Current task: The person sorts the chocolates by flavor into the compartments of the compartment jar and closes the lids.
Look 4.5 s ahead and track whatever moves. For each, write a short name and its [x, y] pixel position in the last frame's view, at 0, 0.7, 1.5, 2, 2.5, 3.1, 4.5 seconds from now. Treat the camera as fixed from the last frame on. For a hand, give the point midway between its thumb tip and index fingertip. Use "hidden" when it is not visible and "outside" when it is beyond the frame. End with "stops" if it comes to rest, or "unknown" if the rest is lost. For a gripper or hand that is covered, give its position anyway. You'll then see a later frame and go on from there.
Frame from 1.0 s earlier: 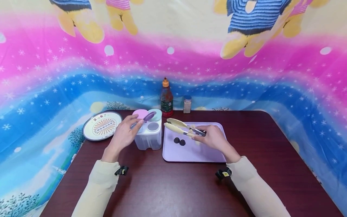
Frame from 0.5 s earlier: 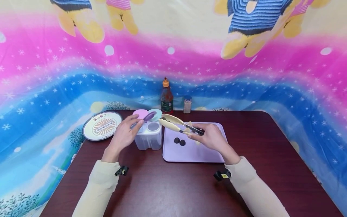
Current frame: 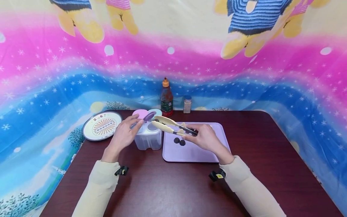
cream-tipped metal tongs: [175, 127] [172, 128] [185, 130] [189, 136] [191, 140] [192, 141] [186, 129]
dark chocolate piece: [177, 140] [177, 140] [177, 140] [177, 140] [177, 140] [177, 139] [170, 123]
right hand: [185, 132] [184, 132] [195, 135] [197, 139] [199, 143] [200, 144] [197, 134]

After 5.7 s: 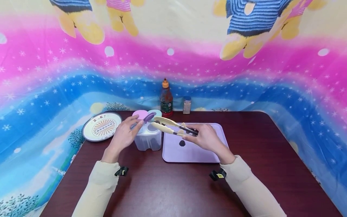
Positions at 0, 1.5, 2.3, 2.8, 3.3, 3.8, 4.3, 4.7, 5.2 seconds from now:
cream-tipped metal tongs: [175, 128] [186, 130] [196, 139] [199, 144] [199, 145] [198, 145] [195, 142] [194, 139] [190, 133]
dark chocolate piece: [182, 143] [182, 143] [182, 143] [182, 143] [183, 143] [182, 142] [178, 137] [176, 134] [172, 127]
right hand: [185, 132] [197, 134] [205, 143] [207, 148] [208, 149] [208, 148] [205, 146] [204, 143] [200, 138]

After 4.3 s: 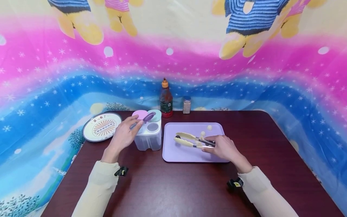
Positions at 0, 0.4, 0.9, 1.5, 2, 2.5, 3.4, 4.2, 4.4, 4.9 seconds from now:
cream-tipped metal tongs: [195, 142] [194, 139] [190, 133] [180, 128] [173, 127] [172, 129] [186, 124] [203, 119] [205, 119] [213, 119]
dark chocolate piece: [178, 137] [176, 133] [171, 127] [161, 122] [154, 123] hidden hidden hidden hidden hidden
right hand: [205, 145] [203, 143] [200, 138] [191, 133] [184, 133] [183, 133] [196, 128] [211, 125] [212, 125] [219, 123]

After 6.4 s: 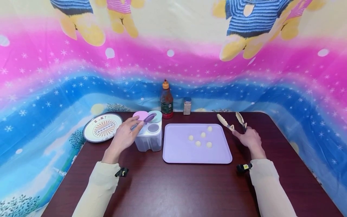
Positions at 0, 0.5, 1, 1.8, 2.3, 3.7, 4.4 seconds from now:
right hand: [242, 131] [243, 134] [243, 138] [246, 131] [239, 126] [211, 127] [198, 126]

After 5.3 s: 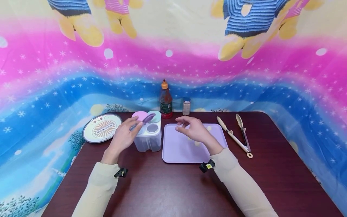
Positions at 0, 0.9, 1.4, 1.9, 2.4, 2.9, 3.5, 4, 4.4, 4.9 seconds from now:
right hand: [177, 125] [163, 122] [158, 119] [157, 119] [159, 121] [158, 124] stops

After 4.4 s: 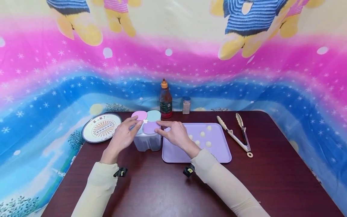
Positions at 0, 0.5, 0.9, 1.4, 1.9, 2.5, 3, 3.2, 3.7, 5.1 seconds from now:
left hand: [142, 123] [143, 123] [143, 124] [143, 123] [144, 128] [145, 129] [145, 129] [145, 129] [144, 130] [140, 130]
right hand: [157, 126] [157, 126] [157, 126] [158, 126] [158, 126] [166, 125] [164, 127] [161, 128] [159, 127] [160, 125]

